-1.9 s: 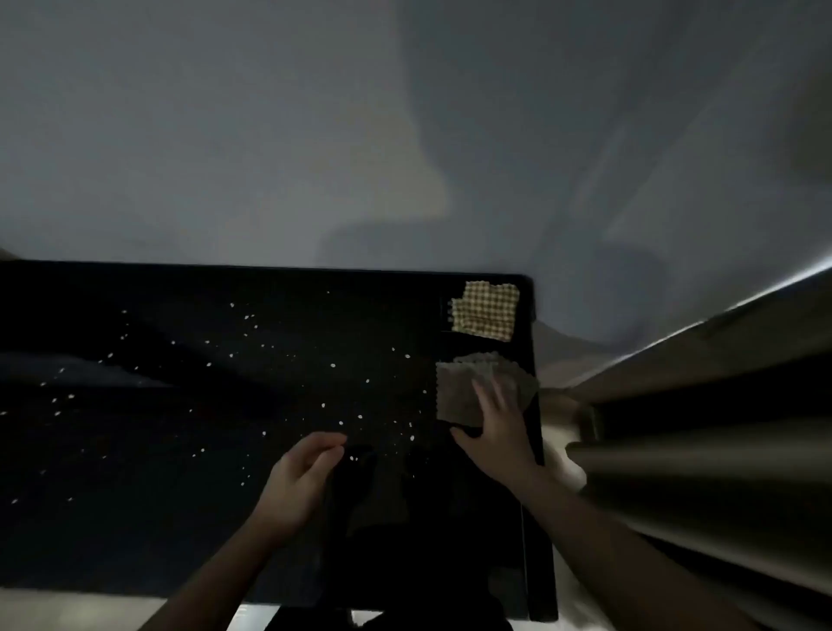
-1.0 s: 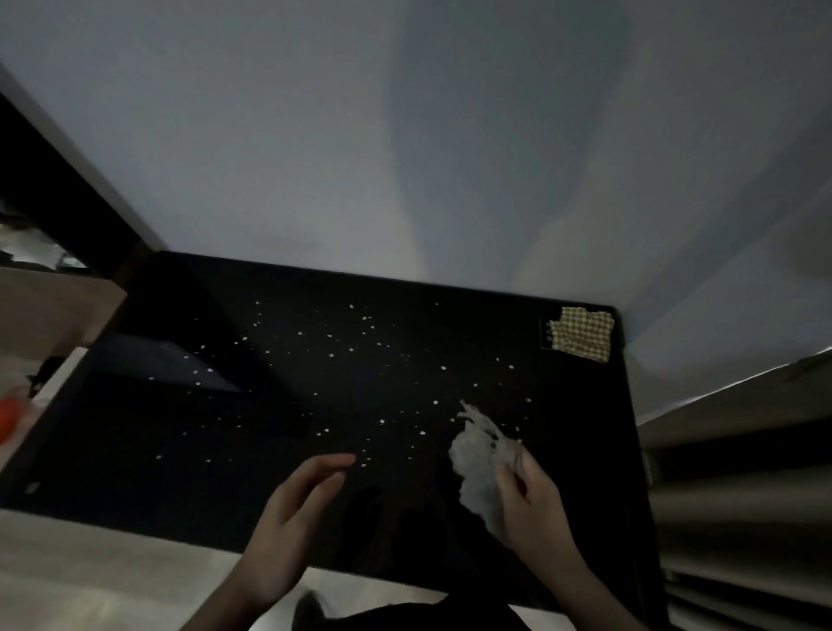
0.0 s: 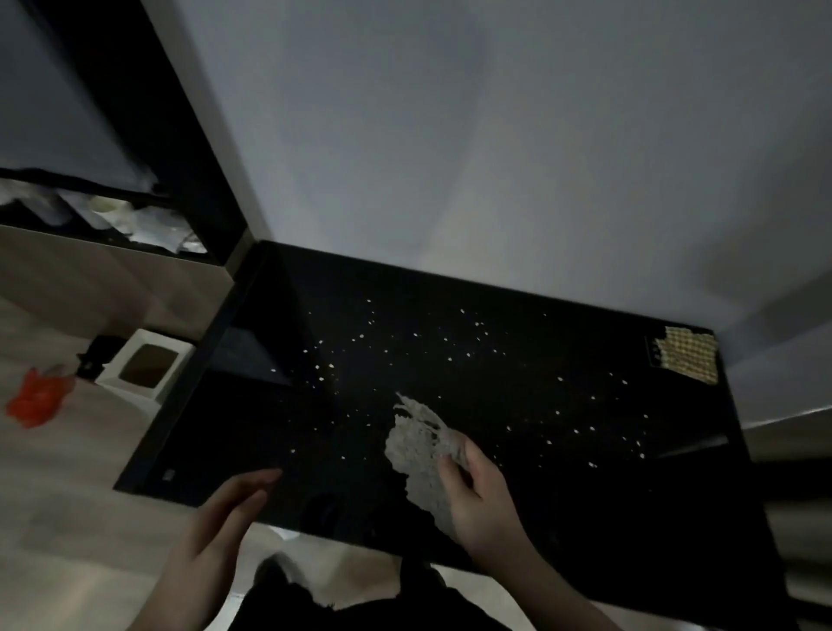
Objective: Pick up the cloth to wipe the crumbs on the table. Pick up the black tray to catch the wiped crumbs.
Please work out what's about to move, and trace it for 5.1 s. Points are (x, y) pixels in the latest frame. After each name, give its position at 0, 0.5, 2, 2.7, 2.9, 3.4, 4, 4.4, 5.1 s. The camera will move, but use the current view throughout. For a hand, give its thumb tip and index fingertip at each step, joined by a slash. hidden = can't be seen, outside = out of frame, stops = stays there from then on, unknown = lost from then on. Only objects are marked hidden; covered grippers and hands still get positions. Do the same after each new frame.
grey cloth: (425, 458) (235, 453) (230, 323) (234, 330) (212, 355) (221, 381) (296, 363) (222, 412) (186, 502)
black square tray: hidden (83, 370) (209, 396) (172, 397) (139, 407) (55, 483) (75, 575) (123, 570) (132, 571)
left hand: (265, 493)/(290, 476) (123, 421)/(144, 414) (193, 406)/(188, 405) (133, 415)/(142, 416) (90, 421)/(103, 421) outside/(4, 498) outside/(22, 601) (62, 585)/(80, 589) (82, 572)/(100, 578)
right hand: (443, 456)/(427, 432) (255, 452)/(238, 432) (211, 341)/(233, 314) (218, 348)/(232, 319) (200, 376)/(206, 346) (236, 393)/(234, 366) (262, 369)/(300, 351) (207, 440)/(210, 406) (196, 530)/(192, 491)

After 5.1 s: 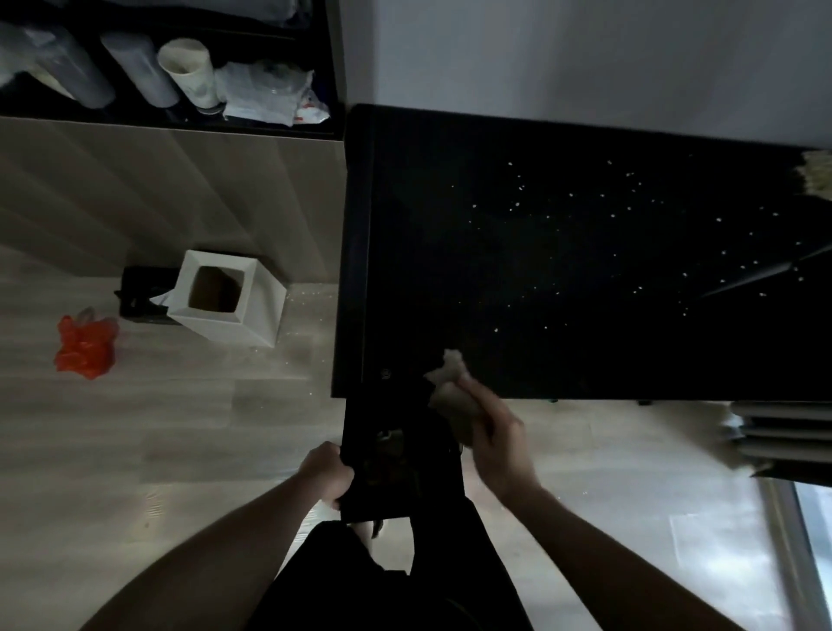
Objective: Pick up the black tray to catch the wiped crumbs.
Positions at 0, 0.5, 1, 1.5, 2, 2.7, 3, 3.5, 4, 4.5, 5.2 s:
grey cloth: (452, 390) (550, 280) (492, 372) (521, 276) (482, 264) (542, 278) (572, 232) (418, 333) (514, 373) (553, 195) (462, 246)
black square tray: (397, 462) (427, 455) (454, 450) (467, 446) (459, 447) (461, 445) (462, 443) stops
left hand: (338, 474)/(348, 477) (368, 476)/(381, 476) (412, 479)/(410, 478) (417, 479)/(419, 476) (408, 481)/(409, 479) (409, 472)/(409, 470) (416, 471)/(415, 469) (422, 467)/(432, 463) (408, 468)/(417, 465) (421, 462)/(425, 460) (421, 461)/(423, 453)
right hand: (471, 412)/(460, 378) (556, 301)/(555, 271) (499, 396)/(473, 368) (544, 295)/(527, 265) (484, 289)/(468, 261) (556, 304)/(546, 268) (573, 254)/(567, 226) (451, 356)/(411, 325) (541, 389)/(517, 362) (562, 208)/(554, 181) (477, 267)/(451, 243)

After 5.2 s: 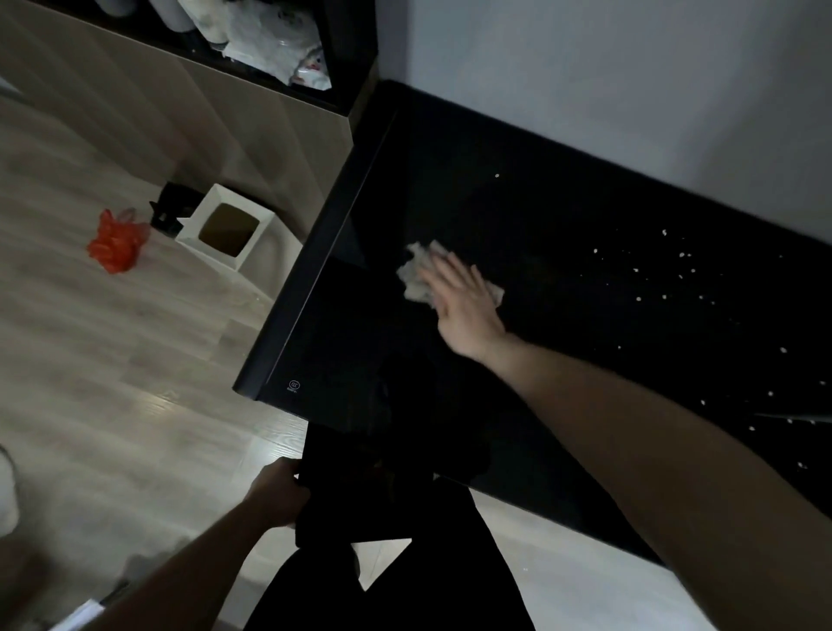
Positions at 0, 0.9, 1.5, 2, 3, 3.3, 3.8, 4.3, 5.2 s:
grey cloth: (435, 275) (465, 274) (479, 194) (379, 480) (634, 390) (499, 501) (784, 439) (636, 458) (634, 314)
black square tray: (367, 484) (372, 497) (373, 494) (357, 507) (461, 527) (466, 544) (481, 546) (484, 545) (477, 540)
left hand: (304, 489)/(317, 479) (306, 497)/(313, 490) (310, 498)/(323, 486) (297, 504)/(309, 499) (398, 545)/(396, 536) (418, 551)/(420, 546) (417, 551)/(423, 547) (422, 553)/(421, 542) (417, 549)/(418, 550)
right hand: (444, 304)/(425, 267) (484, 306)/(472, 270) (484, 222)/(471, 188) (398, 513)/(360, 475) (639, 435)/(633, 385) (517, 542)/(488, 488) (786, 472)/(807, 421) (633, 496)/(628, 445) (631, 346)/(633, 304)

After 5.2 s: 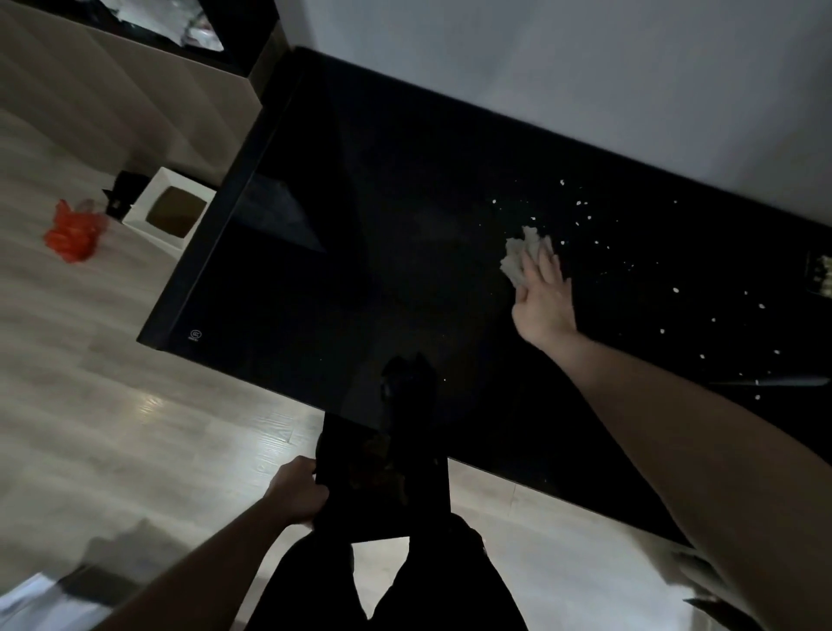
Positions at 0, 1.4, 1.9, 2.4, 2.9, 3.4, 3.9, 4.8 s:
grey cloth: (526, 258) (595, 189) (440, 254) (407, 456) (633, 235) (464, 386) (590, 450) (668, 407)
black square tray: (382, 483) (387, 473) (391, 476) (396, 494) (417, 494) (431, 503) (460, 522) (534, 540)
left hand: (320, 490)/(324, 493) (324, 490)/(339, 482) (332, 491)/(340, 481) (344, 506)/(350, 495) (360, 508)/(370, 509) (368, 517)/(380, 515) (393, 527)/(402, 522) (473, 552)/(486, 551)
right hand: (525, 289)/(526, 249) (585, 218)/(600, 181) (455, 281)/(440, 247) (437, 469)/(410, 448) (628, 267)/(629, 225) (487, 414)/(457, 376) (614, 484)/(597, 446) (670, 441)/(677, 395)

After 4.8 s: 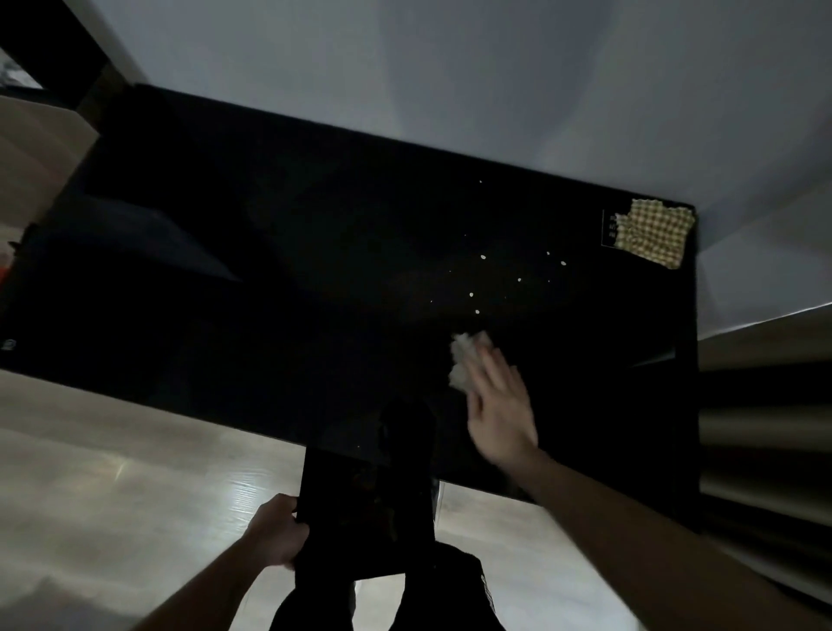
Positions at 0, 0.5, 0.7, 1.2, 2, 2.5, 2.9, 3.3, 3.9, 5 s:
grey cloth: (468, 360) (384, 425) (480, 304) (416, 317) (547, 283) (532, 219) (461, 199) (402, 361) (410, 300) (532, 364)
black square tray: (365, 514) (352, 521) (351, 519) (356, 513) (355, 511) (366, 503) (364, 499) (373, 512) (365, 513) (384, 527)
left hand: (295, 531)/(312, 530) (287, 531)/(299, 528) (284, 529)/(297, 528) (291, 520)/(307, 519) (287, 523)/(305, 519) (300, 516)/(318, 507) (301, 509)/(316, 501) (312, 516)/(322, 517) (300, 519)/(312, 517) (317, 522)/(327, 526)
right hand: (477, 393)/(471, 347) (407, 452)/(380, 421) (495, 338)/(486, 303) (432, 350)/(409, 308) (553, 313)/(551, 272) (523, 245)/(531, 207) (476, 220)/(458, 194) (431, 383)/(393, 355) (432, 324)/(414, 293) (552, 400)/(534, 359)

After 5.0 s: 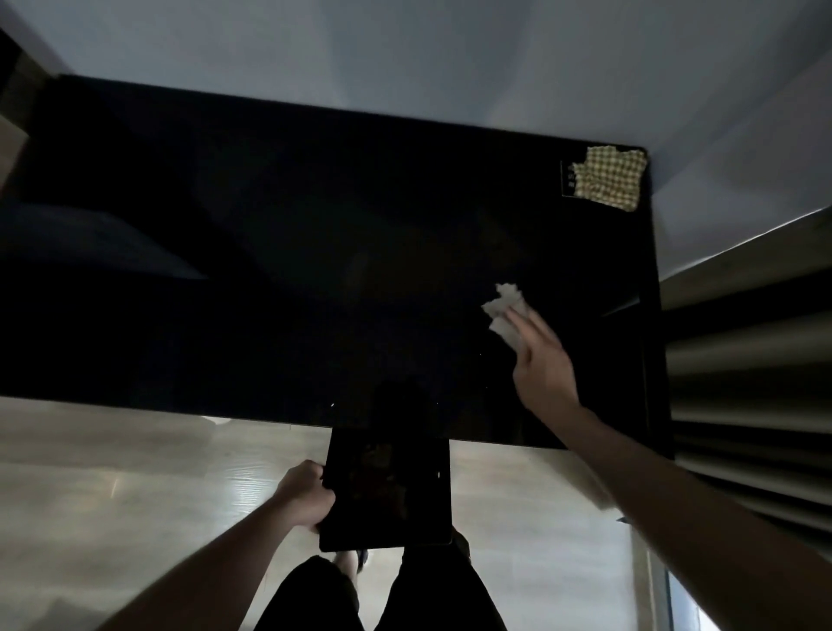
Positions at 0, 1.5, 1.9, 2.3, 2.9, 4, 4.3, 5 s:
grey cloth: (507, 316) (421, 332) (524, 230) (378, 259) (453, 422) (288, 487) (198, 525) (5, 424)
black square tray: (386, 489) (347, 482) (361, 478) (370, 479) (384, 481) (274, 526) (167, 557) (16, 548)
left hand: (321, 494)/(332, 498) (278, 516)/(293, 513) (290, 521)/(310, 506) (309, 518)/(320, 505) (320, 522)/(336, 507) (214, 559)/(226, 556) (79, 615)/(101, 601) outside
right hand: (529, 347)/(509, 311) (451, 363)/(421, 325) (525, 262)/(517, 221) (394, 298)/(368, 248) (472, 437)/(445, 419) (300, 508)/(284, 462) (218, 526)/(195, 474) (20, 429)/(16, 389)

